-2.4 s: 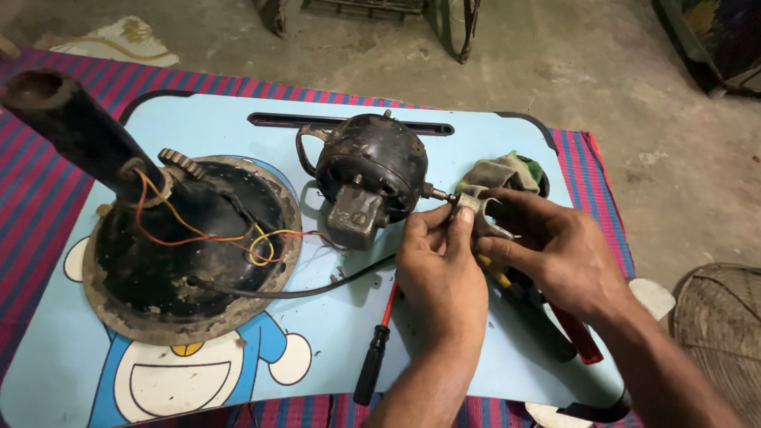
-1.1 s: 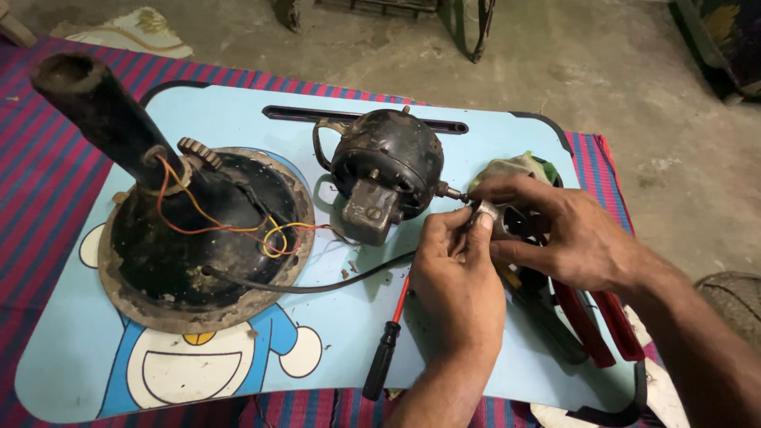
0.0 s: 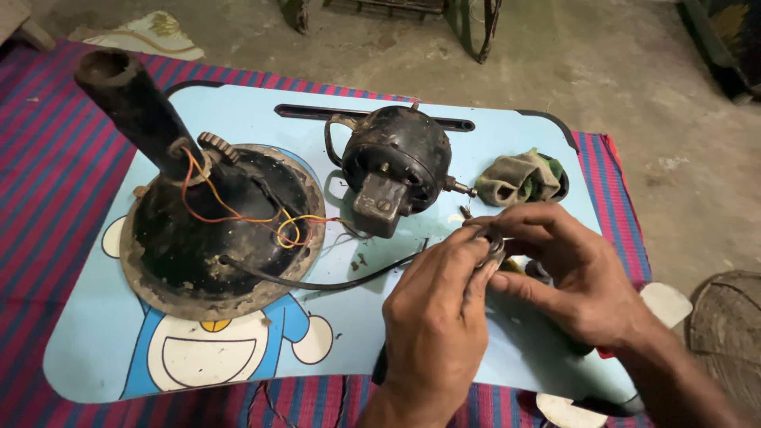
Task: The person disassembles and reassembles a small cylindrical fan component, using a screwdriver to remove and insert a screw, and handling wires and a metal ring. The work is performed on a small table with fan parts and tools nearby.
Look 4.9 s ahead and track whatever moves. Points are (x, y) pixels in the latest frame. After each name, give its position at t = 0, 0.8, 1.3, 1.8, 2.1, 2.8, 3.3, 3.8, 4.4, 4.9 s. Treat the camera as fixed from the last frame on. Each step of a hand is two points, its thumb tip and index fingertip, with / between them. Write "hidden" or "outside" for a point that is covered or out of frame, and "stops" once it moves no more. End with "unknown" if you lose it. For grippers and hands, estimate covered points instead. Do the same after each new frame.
small cylindrical metal fan part: (490, 243) (470, 289) (463, 296) (462, 301) (463, 302) (462, 304) stops
left hand: (485, 267)/(480, 245) (464, 309)/(464, 286) (462, 322)/(457, 299) (460, 326)/(457, 304) (461, 329)/(456, 306) (462, 327)/(457, 299) (461, 329)/(459, 302) (460, 328)/(456, 297) (459, 325)/(456, 295) (456, 327)/(445, 277)
right hand: (501, 283)/(498, 224) (483, 320)/(478, 256) (536, 304)/(544, 276) (502, 327)/(500, 303) (499, 326)/(501, 307) (515, 333)/(521, 302) (517, 328)/(522, 301) (525, 322)/(530, 296) (522, 332)/(530, 304) (532, 345)/(519, 310)

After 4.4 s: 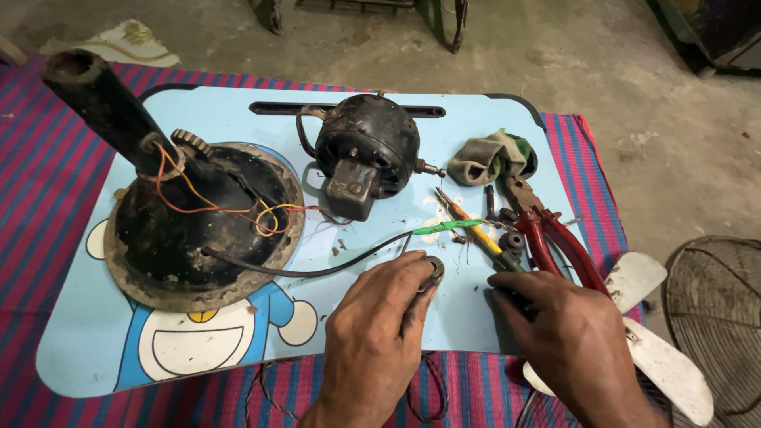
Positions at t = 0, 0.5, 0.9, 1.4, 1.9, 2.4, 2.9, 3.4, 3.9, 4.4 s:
left hand: (431, 292)/(426, 263) (430, 294)/(415, 247) (433, 296)/(419, 250) (437, 294)/(416, 256) (434, 291)/(418, 259) (433, 290)/(422, 257) (436, 291)/(421, 265) stops
right hand: (494, 297)/(501, 272) (505, 308)/(492, 278) (504, 309)/(500, 269) (471, 293)/(466, 258) (471, 294)/(455, 265) (468, 290)/(449, 268) (473, 294)/(453, 267) (473, 291)/(460, 268) (469, 292)/(455, 268) (460, 293)/(447, 269)

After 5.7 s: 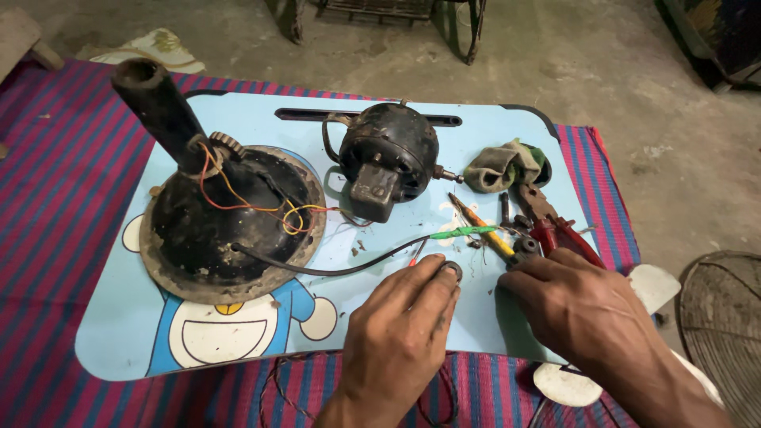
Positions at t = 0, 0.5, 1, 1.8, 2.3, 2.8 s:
small cylindrical metal fan part: (451, 272) (451, 272) (450, 271) (446, 243) stops
left hand: (455, 292)/(449, 270) (453, 297)/(450, 270) (450, 296)/(451, 271) (441, 255)/(441, 238) (443, 255)/(442, 239) (444, 262)/(447, 243)
right hand: (538, 305)/(504, 277) (536, 302)/(504, 275) (472, 282)/(467, 247) (462, 256)/(455, 223) (454, 253)/(454, 228) (457, 258)/(455, 227)

